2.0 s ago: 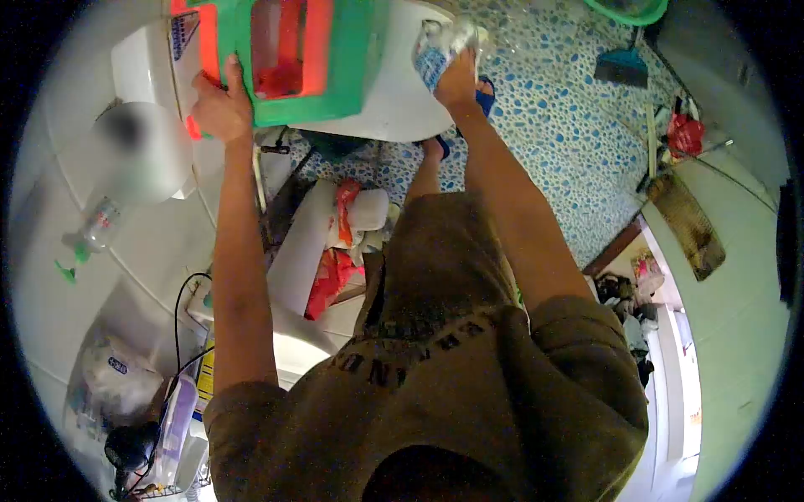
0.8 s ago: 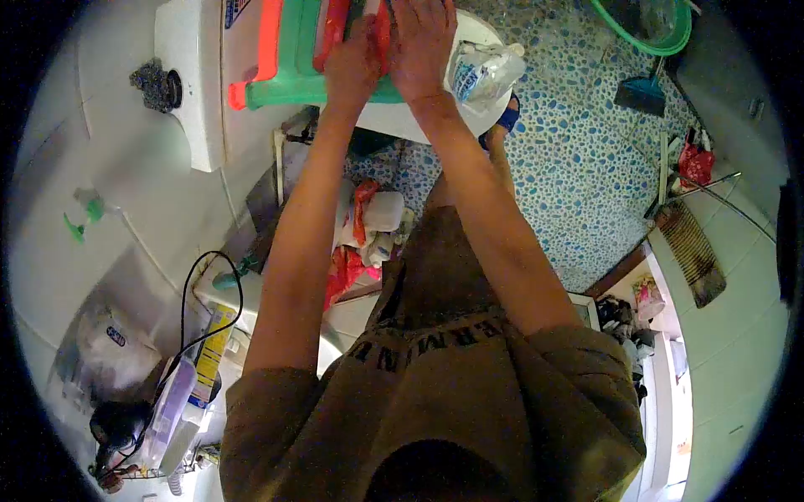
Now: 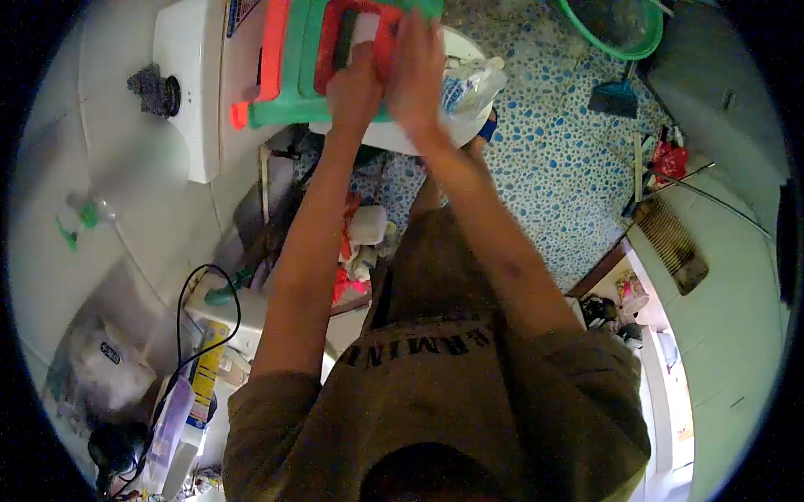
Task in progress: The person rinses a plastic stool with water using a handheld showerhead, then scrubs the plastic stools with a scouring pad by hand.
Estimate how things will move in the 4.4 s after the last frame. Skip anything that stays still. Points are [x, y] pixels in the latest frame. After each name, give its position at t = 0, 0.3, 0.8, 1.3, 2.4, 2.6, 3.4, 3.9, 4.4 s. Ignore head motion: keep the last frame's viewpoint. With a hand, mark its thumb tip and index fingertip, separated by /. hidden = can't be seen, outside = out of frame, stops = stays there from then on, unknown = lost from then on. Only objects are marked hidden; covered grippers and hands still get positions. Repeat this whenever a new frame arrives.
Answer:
green plastic stool: [345, 56] [343, 51] [332, 60] [330, 111] [327, 65] [319, 81] [328, 73] [326, 70] [303, 88]
orange-red plastic stool: [333, 48] [333, 44] [314, 70] [329, 109] [325, 60] [319, 75] [327, 76] [332, 71] [307, 84]
steel wool scouring pad: hidden hidden [434, 80] [398, 133] [279, 114] [285, 2] [282, 41] [367, 2] [261, 134]
left hand: [375, 63]/[371, 47] [376, 59]/[370, 45] [355, 87]/[369, 75] [340, 172]/[337, 157] [259, 111]/[248, 110] [258, 106]/[245, 107] [263, 113]/[254, 112] [264, 103]/[251, 111] [246, 124]/[230, 118]
right hand: [399, 56]/[410, 21] outside [423, 90]/[426, 59] [402, 141]/[387, 120] [297, 111]/[275, 110] [285, 10]/[272, 3] [292, 25]/[275, 30] [371, 2]/outside [277, 141]/[265, 143]

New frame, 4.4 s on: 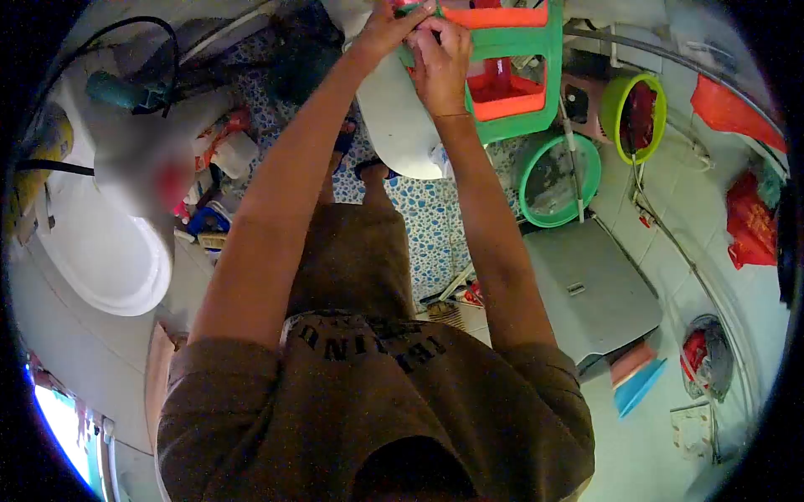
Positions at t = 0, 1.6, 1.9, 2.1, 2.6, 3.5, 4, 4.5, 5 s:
green plastic stool: [492, 73] [535, 99] [519, 92] [499, 92] [518, 88] [511, 88] [516, 84] [522, 91] [519, 97]
orange-red plastic stool: [500, 78] [538, 105] [538, 95] [511, 99] [535, 95] [516, 91] [518, 92] [523, 99] [518, 95]
steel wool scouring pad: [425, 33] [519, 189] [498, 100] [496, 85] [490, 51] [544, 32] [568, 26] [568, 111] [538, 146]
left hand: [426, 9]/outside [525, 44]/[532, 9] [508, 25]/[524, 11] [483, 35]/[501, 14] [519, 33]/[513, 11] [520, 67]/[516, 26] [521, 65]/[516, 22] [529, 69]/[526, 29] [524, 63]/[523, 15]
right hand: [417, 52]/[414, 40] [518, 167]/[526, 167] [504, 101]/[515, 98] [495, 58]/[498, 51] [489, 71]/[490, 56] [574, 16]/[582, 17] [567, 20]/[577, 16] [563, 91]/[574, 82] [542, 137]/[545, 132]

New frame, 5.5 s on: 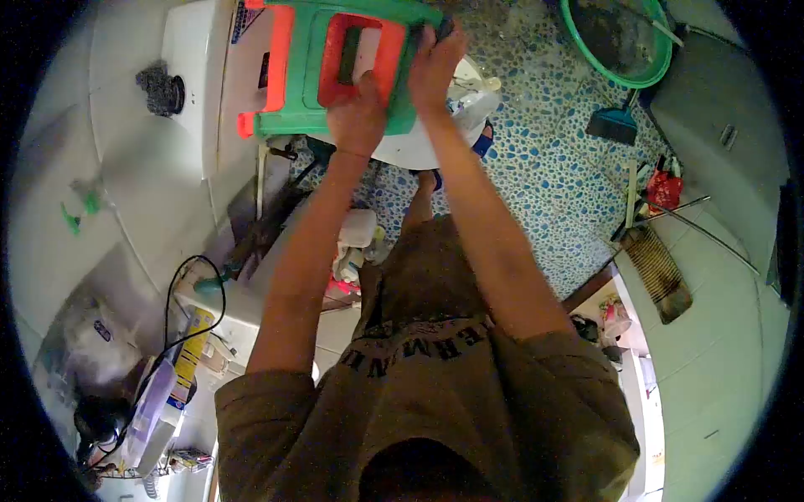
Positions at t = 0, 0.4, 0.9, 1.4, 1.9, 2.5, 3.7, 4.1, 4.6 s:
green plastic stool: [349, 65] [346, 59] [349, 62] [340, 56] [335, 49] [334, 54] [338, 76] [342, 73] [334, 70]
orange-red plastic stool: [339, 58] [339, 51] [341, 56] [333, 48] [328, 47] [322, 49] [328, 79] [329, 74] [321, 66]
steel wool scouring pad: [440, 30] [428, 19] [406, 104] [406, 92] [407, 81] [482, 149] hidden [462, 120] [481, 142]
left hand: [372, 95]/[368, 78] [369, 91]/[366, 75] [366, 81]/[365, 64] [364, 79]/[363, 61] [366, 76]/[361, 63] [363, 79]/[358, 64] [443, 119]/[436, 105] [401, 45]/[389, 34] [372, 132]/[355, 104]
right hand: [422, 46]/[444, 36] [420, 41]/[440, 33] [390, 84]/[424, 65] [404, 20]/[430, 8] [397, 62]/[427, 50] [480, 147]/[486, 133] [447, 124]/[442, 107] [458, 121]/[464, 112] [472, 137]/[476, 122]

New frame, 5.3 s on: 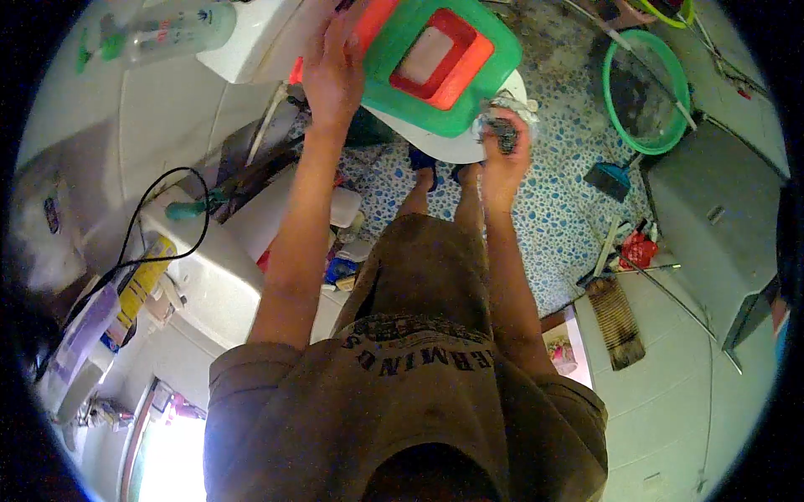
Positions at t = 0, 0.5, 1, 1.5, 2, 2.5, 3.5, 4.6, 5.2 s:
green plastic stool: [433, 60] [427, 60] [421, 67] [403, 59] [378, 47] [394, 56] [457, 75] [706, 308] [692, 327]
orange-red plastic stool: [430, 58] [421, 58] [410, 67] [410, 52] [406, 46] [420, 50] [317, 64] [432, 61] [426, 55]
steel wool scouring pad: [501, 133] [456, 94] [461, 102] [466, 110] [495, 59] [501, 31] [420, 137] [687, 397] [670, 416]
left hand: [356, 41]/[345, 25] [372, 29]/[354, 11] [362, 33]/[350, 18] [372, 31]/[352, 12] [387, 26]/[353, 6] [391, 25]/[356, 4] [352, 50]/[343, 50] [324, 46]/[337, 60] [348, 47]/[364, 44]
right hand: [482, 132]/[492, 114] [448, 82]/[474, 58] outside [486, 95]/[506, 87] [505, 61]/[506, 50] [501, 25]/[493, 22] [408, 91]/[416, 100] [712, 382]/[717, 367] [690, 426]/[692, 417]

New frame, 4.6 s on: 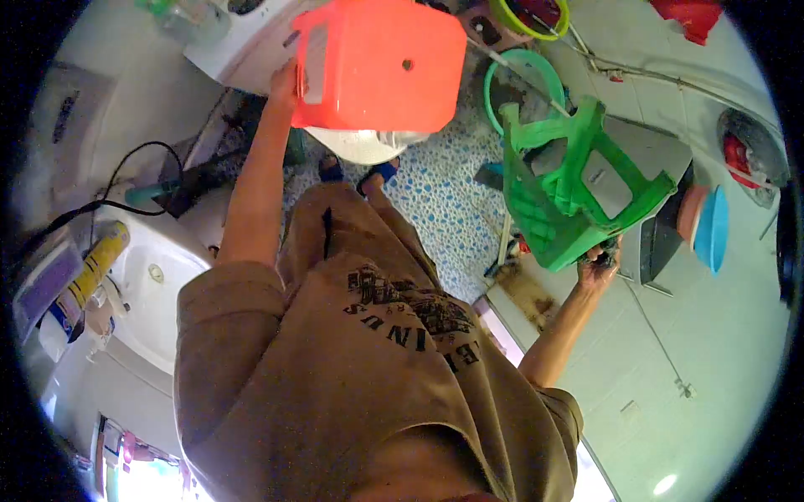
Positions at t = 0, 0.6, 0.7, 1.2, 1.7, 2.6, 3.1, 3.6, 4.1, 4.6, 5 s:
green plastic stool: [580, 188] [570, 192] [561, 194] [562, 184] [568, 158] [600, 159] [600, 173] [511, 96] [350, 66] [349, 24] [368, 13]
orange-red plastic stool: [377, 65] [357, 72] [356, 77] [320, 73] [343, 79] [373, 48] stops
steel wool scouring pad: [603, 257] [592, 257] [580, 263] [596, 273] [602, 262] [621, 259] [613, 185] [620, 269] [527, 146] [414, 93] [376, 67]
left hand: [294, 57]/[302, 68] [293, 67]/[304, 66] [291, 65]/[300, 64] [233, 78]/[234, 77] [382, 144]/[368, 124] [481, 130]/[465, 90] [539, 228]/[516, 153] [415, 92]/[397, 13] outside outside outside
right hand: [617, 238]/[614, 227] [613, 255]/[610, 249] [607, 258]/[603, 249] [616, 261]/[611, 238] [617, 235]/[614, 223] [648, 230]/[645, 219] [642, 177]/[633, 170] [648, 245]/[631, 238] [546, 138]/[535, 120] [408, 92]/[416, 77] [366, 67]/[373, 51]

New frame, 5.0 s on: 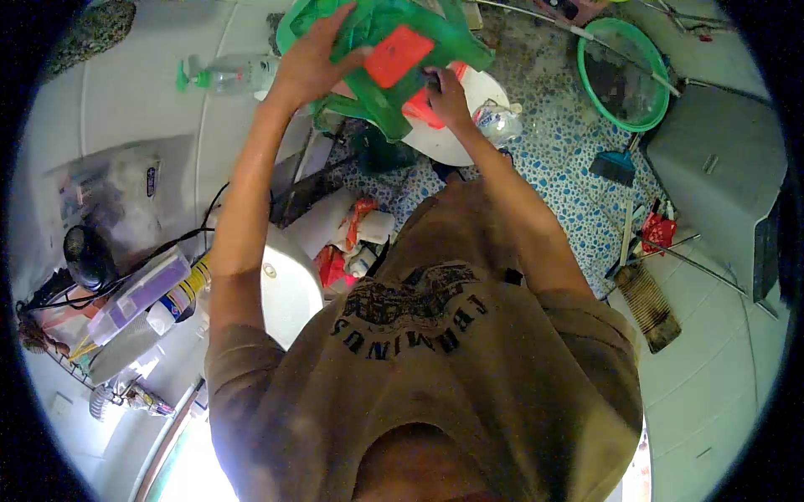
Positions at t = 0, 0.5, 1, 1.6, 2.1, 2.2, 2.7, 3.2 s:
steel wool scouring pad: [432, 82] [456, 35] [397, 91] [399, 82] [392, 81] [390, 81] [383, 81] [402, 107]
left hand: [356, 42]/[345, 9] [387, 47]/[373, 5] [393, 37]/outside [388, 29]/outside [383, 31]/outside [377, 32]/[368, 1] [374, 27]/outside [377, 27]/outside
right hand: [424, 84]/[426, 68] [446, 60]/[438, 40] [416, 97]/[403, 87] [409, 88]/[401, 77] [370, 77]/[361, 68] [360, 70]/[351, 61] [403, 108]/[388, 95] [407, 118]/[391, 105]

